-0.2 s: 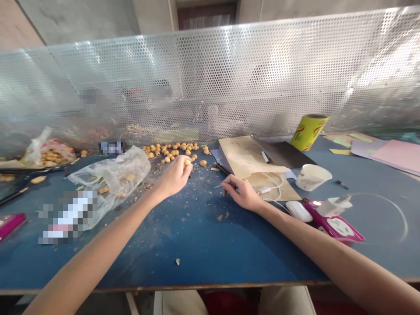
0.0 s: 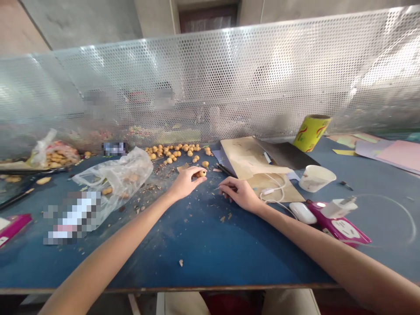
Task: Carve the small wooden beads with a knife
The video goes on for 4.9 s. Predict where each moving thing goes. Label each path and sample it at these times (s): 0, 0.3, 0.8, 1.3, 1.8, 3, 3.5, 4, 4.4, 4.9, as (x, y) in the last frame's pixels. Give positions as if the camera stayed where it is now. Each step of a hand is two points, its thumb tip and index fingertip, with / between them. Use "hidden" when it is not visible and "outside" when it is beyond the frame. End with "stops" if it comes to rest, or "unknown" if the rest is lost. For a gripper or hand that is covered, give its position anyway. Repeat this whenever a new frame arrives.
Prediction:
small tan wooden bead: (202, 173) (208, 184) stops
thin carving knife: (219, 188) (221, 178) (216, 182) (215, 185) stops
left hand: (206, 178)/(207, 172) (213, 190)/(212, 183) (211, 191)/(209, 183) (212, 191)/(210, 185) stops
right hand: (221, 185)/(221, 189) (221, 176)/(222, 177) (216, 183)/(213, 181) (214, 186)/(213, 186) (214, 187)/(212, 188) (217, 188)/(216, 190) (217, 188)/(215, 190) (217, 188)/(216, 189) (218, 188)/(213, 188) (220, 189)/(216, 189)

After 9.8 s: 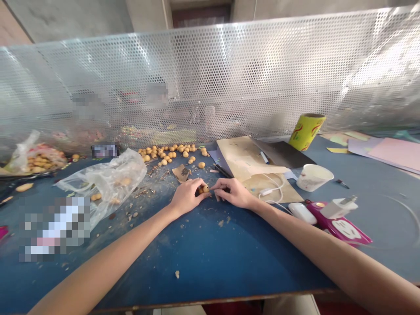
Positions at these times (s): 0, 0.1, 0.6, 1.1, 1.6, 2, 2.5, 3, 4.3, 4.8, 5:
thin carving knife: (213, 189) (213, 189) (213, 189) (214, 180) (213, 187) (214, 189) stops
left hand: (209, 193)/(205, 190) (210, 193)/(205, 190) (210, 194)/(206, 189) (206, 188)/(206, 180) (207, 192)/(210, 186) stops
right hand: (215, 191)/(214, 193) (216, 191)/(214, 193) (219, 190)/(214, 191) (220, 181)/(212, 178) (219, 191)/(209, 188) (220, 192)/(214, 192) stops

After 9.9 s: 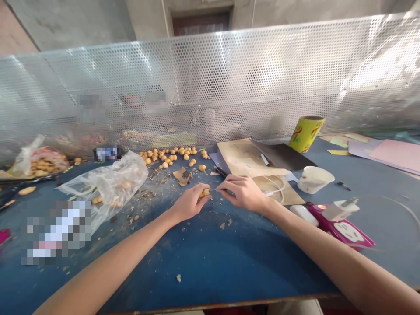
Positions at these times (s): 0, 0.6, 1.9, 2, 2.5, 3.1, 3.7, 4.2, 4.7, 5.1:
thin carving knife: (217, 190) (217, 189) (222, 196) (221, 196) (218, 195) (215, 194) (215, 192) stops
right hand: (220, 191)/(218, 191) (222, 190)/(220, 190) (221, 197)/(218, 200) (221, 197)/(218, 200) (220, 194)/(216, 198) (217, 192)/(216, 197) stops

